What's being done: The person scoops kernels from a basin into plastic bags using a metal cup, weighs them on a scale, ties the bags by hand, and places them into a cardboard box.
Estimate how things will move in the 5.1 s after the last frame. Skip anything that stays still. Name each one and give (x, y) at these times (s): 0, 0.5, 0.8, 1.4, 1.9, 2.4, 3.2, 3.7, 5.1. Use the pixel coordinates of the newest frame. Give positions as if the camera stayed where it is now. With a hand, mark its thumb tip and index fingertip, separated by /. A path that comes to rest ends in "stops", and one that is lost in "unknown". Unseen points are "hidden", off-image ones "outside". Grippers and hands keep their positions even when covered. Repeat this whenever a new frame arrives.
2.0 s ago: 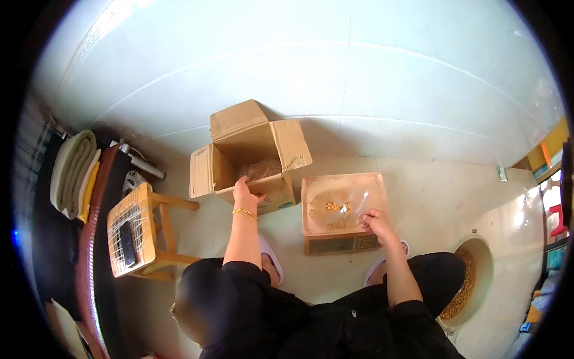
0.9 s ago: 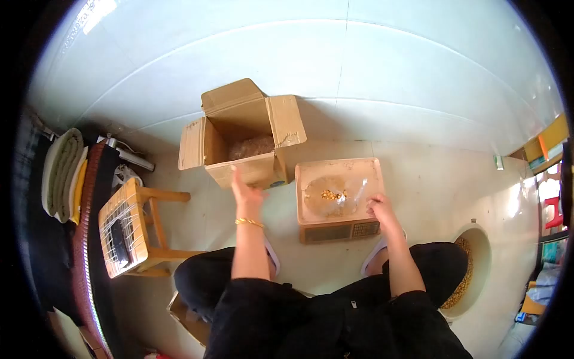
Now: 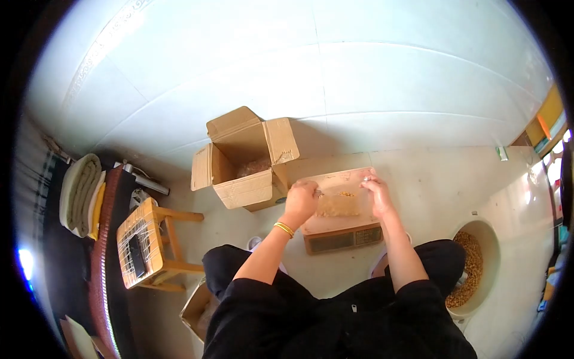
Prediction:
left hand: (317, 191)/(316, 189) (330, 200)/(335, 193) (328, 203)/(332, 202) (338, 201)/(337, 199) (339, 195)/(341, 201) (320, 193)/(321, 191) (332, 191)/(332, 191) (332, 202)/(340, 194) (335, 205)/(335, 202)
right hand: (364, 180)/(363, 175) (336, 202)/(335, 209) (336, 199)/(335, 208) (340, 201)/(337, 201) (344, 202)/(342, 197) (345, 199)/(348, 200) (344, 191)/(341, 193) (336, 205)/(336, 208) (342, 208)/(340, 207)

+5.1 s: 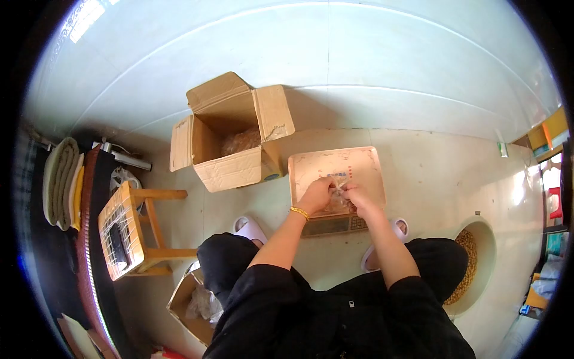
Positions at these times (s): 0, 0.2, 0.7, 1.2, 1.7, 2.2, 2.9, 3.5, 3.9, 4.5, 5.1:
clear plastic bag of kernels: (338, 197) (338, 197) (338, 193) (338, 189) (240, 105) (241, 136) (243, 145) stops
clear plastic bag: hidden hidden hidden hidden hidden hidden hidden hidden (206, 295) (208, 300) (158, 307)
left hand: (334, 190)/(333, 186) (332, 196)/(332, 193) (333, 199)/(332, 182) (329, 191)/(332, 185) (216, 97)/(216, 88) (229, 125)/(224, 117) (178, 257)/(176, 252) (228, 299)/(223, 294) (203, 298)/(197, 297) (202, 309)/(198, 308) (132, 309)/(138, 306)
right hand: (341, 194)/(339, 192) (339, 196)/(340, 190) (344, 189)/(344, 183) (395, 185)/(393, 177) (400, 201)/(398, 196) (396, 203)/(396, 197) (406, 208)/(402, 196) (448, 243)/(447, 231) (436, 242)/(438, 231) (431, 243)/(432, 231) (428, 245)/(429, 233)

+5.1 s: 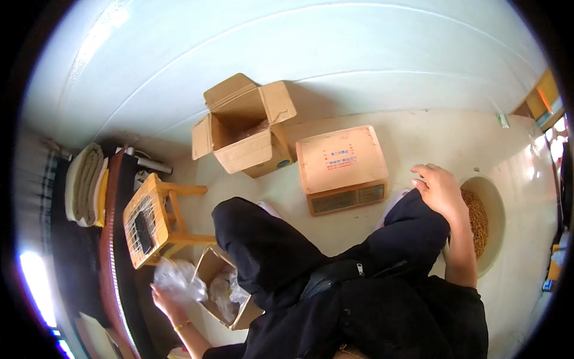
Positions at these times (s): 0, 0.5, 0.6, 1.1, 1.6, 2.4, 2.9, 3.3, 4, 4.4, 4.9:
clear plastic bag: (178, 281) (294, 155) (315, 159) (312, 176) (335, 158) (323, 142) (326, 148) (318, 144) (325, 149) (314, 176) (322, 154)
left hand: (152, 282)/(158, 281) (258, 120)/(270, 126) (291, 120)/(297, 127) (296, 136)/(307, 139) (326, 179)/(327, 151) (289, 147)/(285, 150) (299, 150)/(300, 157) (299, 149)/(299, 144) (286, 173)/(291, 176) (280, 162)/(281, 160) (288, 142)/(296, 136)
right hand: (417, 181)/(417, 171) (328, 152)/(321, 125) (337, 148)/(333, 134) (328, 174)/(325, 163) (350, 158)/(346, 160) (362, 158)/(352, 138) (358, 157)/(351, 145) (372, 191)/(258, 219) (314, 161)/(312, 161) (346, 164)/(341, 147) (357, 152)/(356, 147)

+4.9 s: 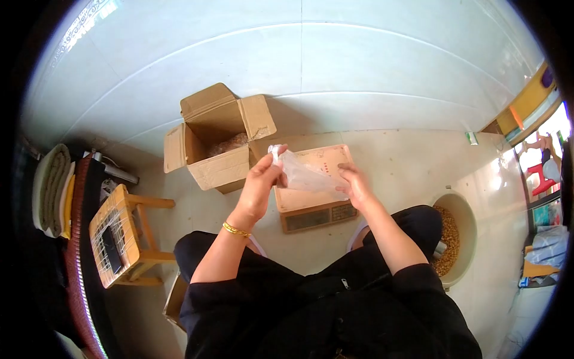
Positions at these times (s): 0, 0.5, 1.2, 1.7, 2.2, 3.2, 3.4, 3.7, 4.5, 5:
clear plastic bag: (307, 175) (303, 181) (314, 165) (319, 166) (329, 174) (333, 172) (335, 174) (338, 175) (305, 175) (305, 176)
metal cup with handle: (439, 249) (439, 249) (439, 249) (435, 246) (439, 242) (431, 246) (437, 241) (448, 236) (315, 166) (325, 169)
left hand: (278, 163)/(285, 157) (287, 173)/(291, 142) (298, 184)/(301, 162) (312, 191)/(323, 173) (314, 192)/(323, 175) (318, 188)/(328, 169) (318, 187)/(329, 170) (319, 181)/(327, 161) (291, 176)/(295, 155) (292, 181)/(292, 162)
right hand: (339, 173)/(337, 167) (306, 199)/(305, 172) (452, 228)/(454, 225) (418, 255)/(419, 254) (426, 251)/(433, 248) (433, 245)/(430, 248) (448, 248)/(447, 251) (457, 244)/(456, 246) (333, 162)/(336, 167) (320, 183)/(322, 183)

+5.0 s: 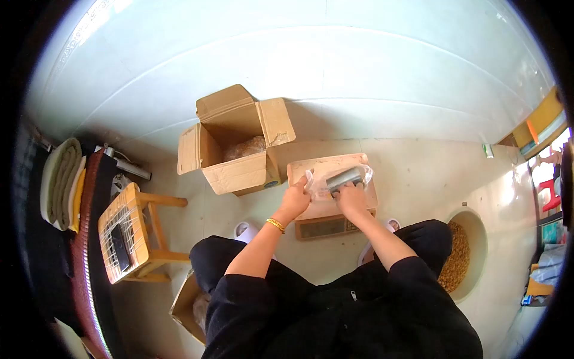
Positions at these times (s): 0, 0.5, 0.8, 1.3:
clear plastic bag: (323, 187) (324, 191) (330, 190) (337, 191)
metal cup with handle: (343, 180) (343, 173) (354, 172) (487, 217)
left hand: (309, 191)/(310, 171) (313, 194)/(312, 176) (315, 194)/(312, 179) (316, 191)/(316, 191)
right hand: (337, 194)/(340, 193) (339, 192)/(342, 191) (370, 162)/(371, 173) (499, 232)/(494, 236)

